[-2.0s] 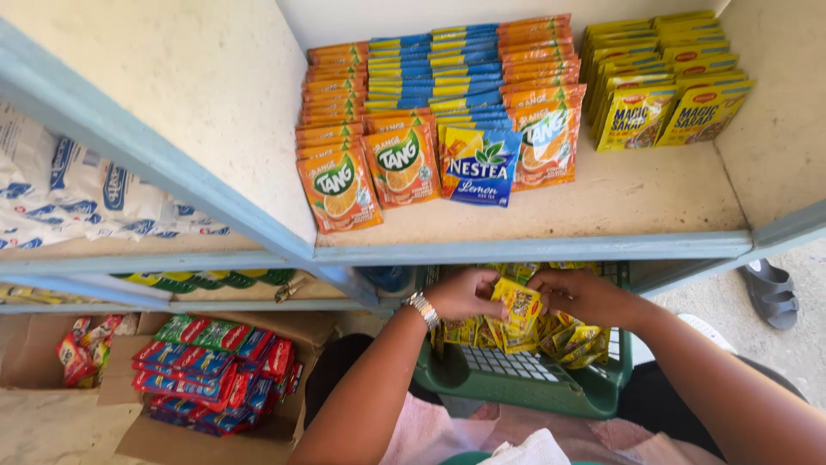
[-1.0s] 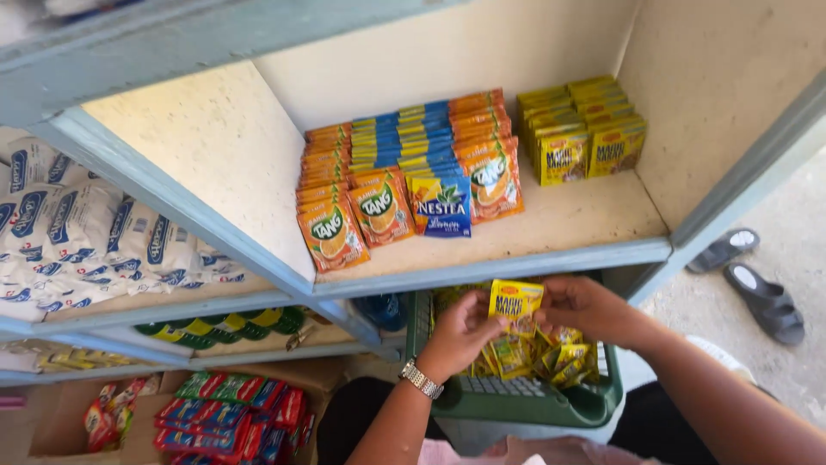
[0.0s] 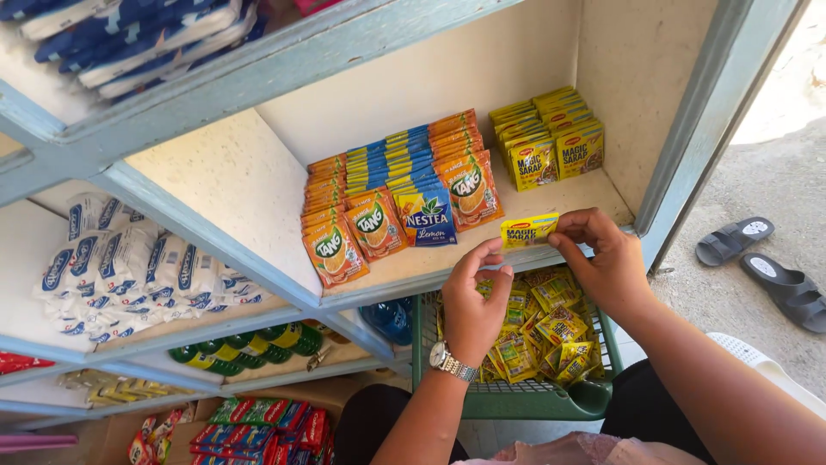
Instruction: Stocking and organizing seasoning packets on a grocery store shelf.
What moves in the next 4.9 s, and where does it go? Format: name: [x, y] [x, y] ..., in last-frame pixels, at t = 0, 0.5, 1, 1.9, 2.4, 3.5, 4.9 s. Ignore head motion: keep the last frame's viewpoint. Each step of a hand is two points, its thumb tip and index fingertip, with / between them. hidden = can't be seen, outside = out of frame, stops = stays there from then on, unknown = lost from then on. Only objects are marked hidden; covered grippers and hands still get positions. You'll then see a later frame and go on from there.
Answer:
yellow Magic Sarap seasoning packet: [529, 231] [544, 177] [540, 165] stops
left hand: [509, 267]/[499, 240] [535, 226]/[522, 192] [539, 211]/[518, 175] [547, 210]/[517, 171] [548, 212]/[531, 185] [516, 321]/[507, 317] [512, 362]/[508, 340]
right hand: [555, 240]/[566, 227] [569, 205]/[575, 171] [560, 191]/[566, 159] [549, 195]/[554, 156] [550, 202]/[547, 176] [530, 326]/[516, 319] [531, 349]/[514, 334]

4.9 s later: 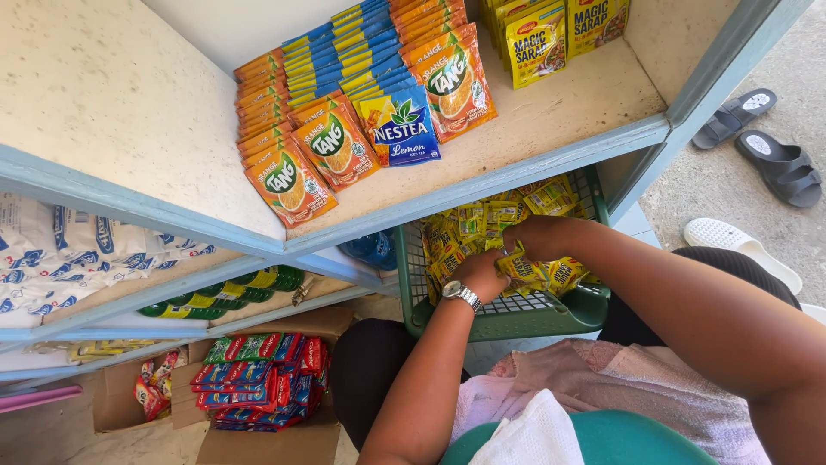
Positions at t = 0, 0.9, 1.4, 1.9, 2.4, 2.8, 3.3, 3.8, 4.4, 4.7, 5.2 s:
yellow Magic Sarap seasoning packet: [515, 264] [512, 242] [517, 232] [520, 222] [511, 168] [551, 90] [591, 52] [608, 34] [614, 21] stops
left hand: [508, 280]/[503, 257] [510, 262]/[508, 249] [518, 259]/[523, 243] [518, 248]/[516, 227] [507, 218]/[495, 197] [552, 165]/[528, 113] [578, 114]/[567, 68] [569, 95]/[586, 51] [580, 94]/[594, 41] [591, 85]/[600, 42] [598, 85]/[603, 43]
right hand: [528, 265]/[510, 250] [529, 250]/[522, 236] [544, 239]/[537, 228] [553, 225]/[542, 199] [560, 190]/[554, 144] [583, 147]/[604, 65] [604, 123]/[645, 44] [594, 112]/[638, 47] [598, 111]/[615, 58] [602, 106]/[611, 57] [609, 106]/[618, 50]

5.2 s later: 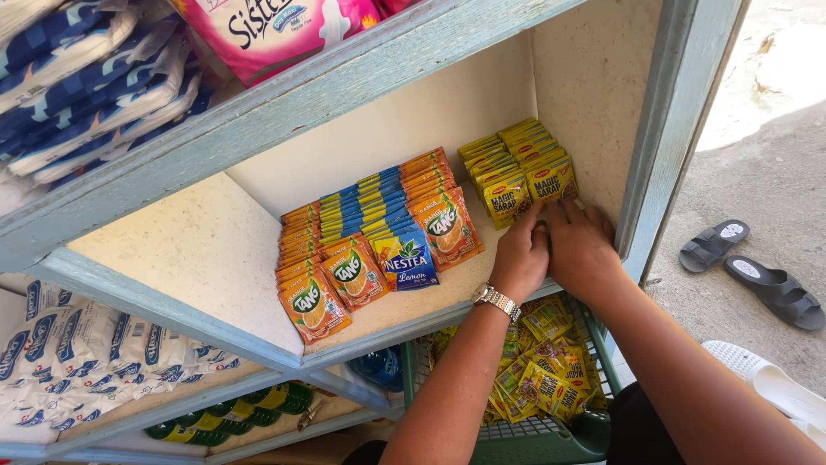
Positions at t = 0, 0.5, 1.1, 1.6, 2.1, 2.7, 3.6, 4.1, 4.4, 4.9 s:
yellow Magic Sarap seasoning packet: hidden hidden hidden hidden hidden [521, 378] [518, 352] [512, 339] [512, 341] [506, 347]
left hand: [540, 227]/[540, 200] [543, 231]/[540, 201] [522, 264]/[523, 233] [510, 375]/[510, 350] [507, 384]/[522, 365] [521, 404]/[518, 382] [517, 362]/[518, 355] [515, 355]/[514, 347] [512, 363]/[514, 338] [500, 367]/[508, 347]
right hand: [553, 241]/[552, 204] [553, 238]/[553, 213] [535, 277]/[527, 263] [537, 374]/[522, 364] [554, 380]/[535, 379] [554, 391]/[535, 396] [520, 340]/[505, 329] [534, 341]/[531, 334] [533, 339]/[529, 339] [536, 352]/[522, 343]

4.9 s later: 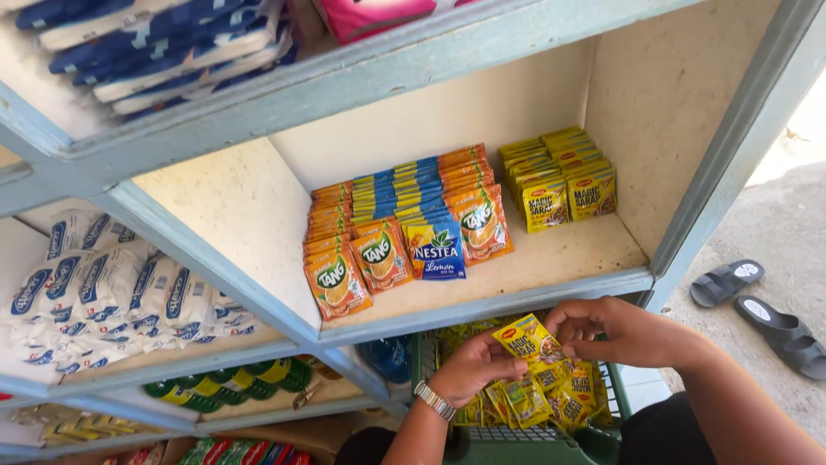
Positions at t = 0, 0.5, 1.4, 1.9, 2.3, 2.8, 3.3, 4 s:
yellow Magic Sarap seasoning packet: [529, 344] [512, 305] [513, 304] [512, 299] [514, 281] [546, 242] [565, 210] [559, 205]
left hand: [520, 364]/[528, 345] [503, 331]/[498, 319] [504, 333]/[499, 319] [492, 322]/[487, 300] [506, 321]/[487, 284] [550, 302]/[523, 246] [568, 266]/[543, 214] [574, 265]/[536, 211]
right hand: [564, 352]/[549, 341] [561, 321]/[551, 307] [547, 313]/[539, 292] [545, 316]/[533, 302] [546, 302]/[542, 282] [577, 266]/[572, 241] [583, 235]/[587, 208] [573, 239]/[580, 204]

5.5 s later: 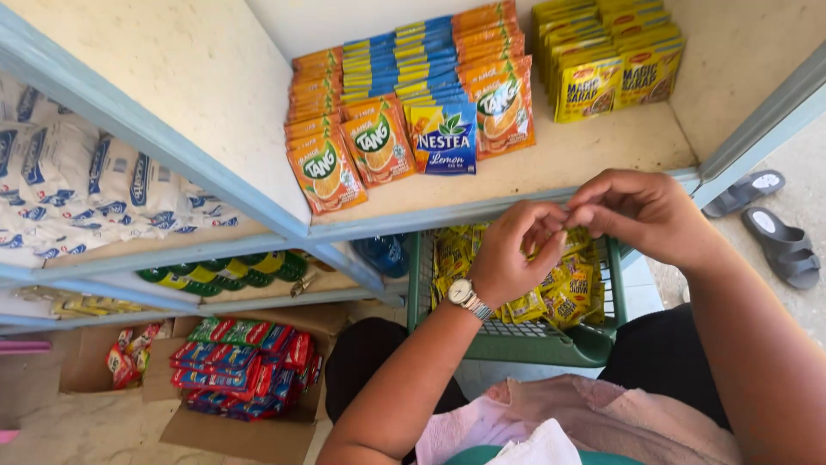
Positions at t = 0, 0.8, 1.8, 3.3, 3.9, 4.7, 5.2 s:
yellow Magic Sarap seasoning packet: hidden hidden [518, 270] [513, 254] [523, 224] [560, 155] [649, 107]
left hand: [562, 237]/[560, 215] [505, 310]/[525, 294] [505, 277]/[504, 263] [505, 274]/[502, 249] [508, 254]/[505, 241] [540, 217]/[531, 168] [616, 171]/[615, 116]
right hand: [591, 206]/[582, 201] [549, 311]/[532, 295] [541, 282]/[529, 268] [537, 267]/[534, 266] [558, 247]/[555, 226] [586, 206]/[591, 152] [652, 148]/[662, 105]

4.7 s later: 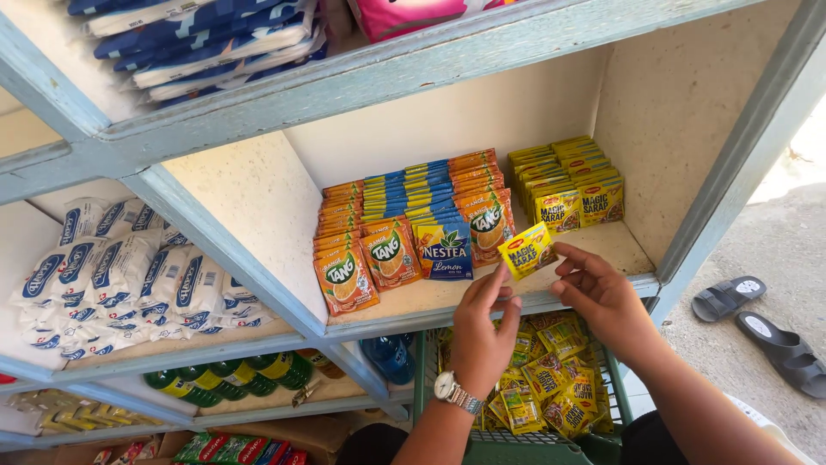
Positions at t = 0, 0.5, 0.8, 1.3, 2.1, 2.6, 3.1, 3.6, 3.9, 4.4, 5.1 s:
yellow Magic Sarap seasoning packet: [528, 251] [591, 216] [606, 211] [608, 204] [603, 202] [603, 199] [605, 198] [605, 200] stops
left hand: [517, 299]/[506, 260] [575, 263]/[567, 222] [583, 259]/[582, 214] [588, 260]/[581, 214] [594, 261]/[586, 219] [596, 255]/[586, 218] [593, 250]/[587, 218] [583, 256]/[584, 220] [560, 257]/[549, 224] [557, 251]/[547, 219] [527, 351]/[532, 318]
right hand: [555, 290]/[553, 249] [602, 245]/[606, 214] [611, 236]/[619, 209] [608, 229]/[604, 207] [604, 225]/[598, 202] [603, 227]/[597, 206] [604, 218]/[592, 201] [609, 230]/[599, 210] [582, 257]/[569, 235] [562, 269]/[554, 237] [545, 340]/[526, 329]

